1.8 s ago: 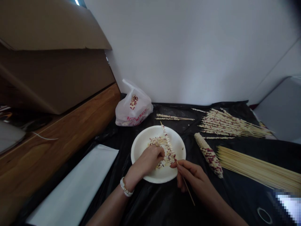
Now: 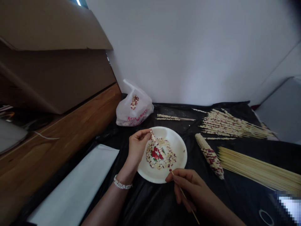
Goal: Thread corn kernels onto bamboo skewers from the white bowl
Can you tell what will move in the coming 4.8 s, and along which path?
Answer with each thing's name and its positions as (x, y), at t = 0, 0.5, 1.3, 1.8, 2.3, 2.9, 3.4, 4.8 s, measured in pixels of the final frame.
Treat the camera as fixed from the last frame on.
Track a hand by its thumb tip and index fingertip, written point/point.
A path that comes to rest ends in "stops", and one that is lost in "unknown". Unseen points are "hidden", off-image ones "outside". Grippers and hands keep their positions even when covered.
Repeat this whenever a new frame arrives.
bamboo skewer full of corn kernels: (173, 175) (175, 170) (175, 170) (179, 165) (178, 164) (177, 165) (174, 174) (172, 176)
left hand: (152, 133)/(151, 131) (148, 130)/(149, 127) (151, 131)/(154, 133) (164, 157)/(168, 158) (165, 160)/(167, 161) (160, 141)/(159, 137) (151, 132)/(150, 129) (151, 134)/(152, 131)
right hand: (171, 174)/(166, 182) (172, 171)/(167, 180) (174, 170)/(169, 177) (177, 165)/(171, 168) (177, 165)/(171, 169) (176, 166)/(171, 171) (172, 173)/(167, 181) (171, 176)/(167, 185)

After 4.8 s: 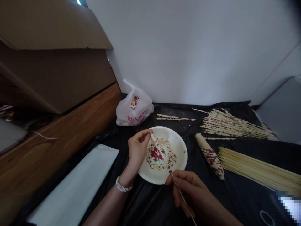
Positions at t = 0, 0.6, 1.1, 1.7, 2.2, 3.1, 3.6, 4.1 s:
bamboo skewer full of corn kernels: (173, 176) (173, 172) (173, 172) (174, 171) (177, 166) (175, 169) (173, 174) (174, 174)
left hand: (151, 134)/(152, 131) (146, 128)/(150, 131) (148, 130)/(151, 132) (151, 131)/(154, 133) (164, 157)/(167, 158) (156, 135)/(154, 132) (150, 131)/(148, 128) (151, 132)/(150, 129)
right hand: (171, 177)/(167, 185) (171, 173)/(166, 181) (170, 174)/(166, 181) (172, 173)/(167, 179) (175, 168)/(170, 172) (173, 169)/(168, 176) (171, 174)/(167, 183) (171, 173)/(166, 181)

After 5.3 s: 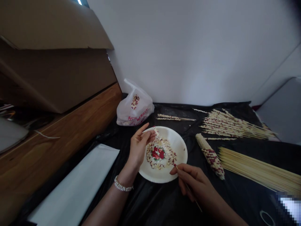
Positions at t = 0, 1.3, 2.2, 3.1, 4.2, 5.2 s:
bamboo skewer full of corn kernels: (177, 169) (178, 161) (178, 118) hidden hidden hidden
left hand: (150, 131)/(149, 125) (151, 130)/(154, 130) (158, 138)/(160, 149) (160, 139)/(162, 145) (160, 139)/(163, 141) (162, 150)/(163, 151)
right hand: (175, 169)/(169, 176) (179, 164)/(171, 166) (181, 126)/(182, 121) (209, 123)/(209, 120) (254, 149)/(247, 151) (187, 158)/(179, 149)

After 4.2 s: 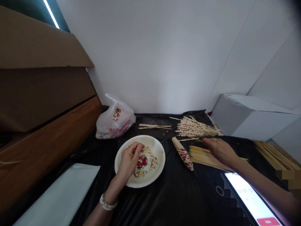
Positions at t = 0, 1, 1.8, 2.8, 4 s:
bamboo skewer with few kernels: hidden (161, 153) (162, 154) (157, 184) (158, 186)
left hand: (141, 146)/(144, 148) (145, 157)/(146, 158) (145, 150)/(145, 149) (142, 148)/(143, 145) (140, 146)/(142, 146)
right hand: (209, 143)/(206, 146) (165, 159)/(159, 153) (166, 158)/(160, 153) (148, 173)/(148, 175) (149, 172)/(147, 175)

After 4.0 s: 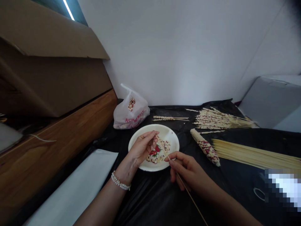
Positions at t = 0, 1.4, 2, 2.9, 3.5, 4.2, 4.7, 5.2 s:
bamboo skewer with few kernels: (178, 174) (178, 174) (181, 175) (165, 147) (169, 144) (169, 148) (166, 165) (165, 175)
left hand: (156, 132)/(158, 133) (155, 132)/(157, 132) (159, 136)/(161, 136) (164, 138)/(165, 139) (162, 144)/(164, 142) (160, 152)/(161, 152) (154, 135)/(154, 132) (149, 133)/(149, 129)
right hand: (167, 159)/(165, 162) (167, 159)/(164, 165) (168, 158)/(165, 164) (169, 157)/(166, 166) (176, 154)/(175, 163) (172, 156)/(172, 164) (165, 175)/(167, 181) (163, 188)/(164, 190)

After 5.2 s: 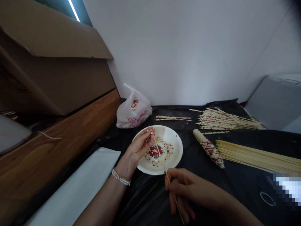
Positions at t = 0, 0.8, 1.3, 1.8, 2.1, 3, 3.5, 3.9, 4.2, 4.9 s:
bamboo skewer with few kernels: (167, 175) (167, 177) (167, 177) (166, 175) (165, 172) (171, 150) (172, 149) (170, 146) (172, 145) (174, 147)
left hand: (152, 132)/(152, 128) (151, 131)/(150, 128) (152, 132)/(151, 128) (148, 128)/(150, 128) (148, 128)/(150, 128) (172, 146)/(169, 149) (152, 130)/(162, 131) (165, 136)/(180, 142) (165, 135)/(181, 142) (157, 135)/(157, 131)
right hand: (165, 187)/(166, 189) (166, 187)/(165, 189) (165, 185)/(164, 188) (164, 182)/(164, 189) (162, 179)/(163, 188) (170, 158)/(169, 166) (171, 159)/(169, 162) (174, 160)/(171, 158) (175, 159)/(173, 162) (173, 158)/(170, 159)

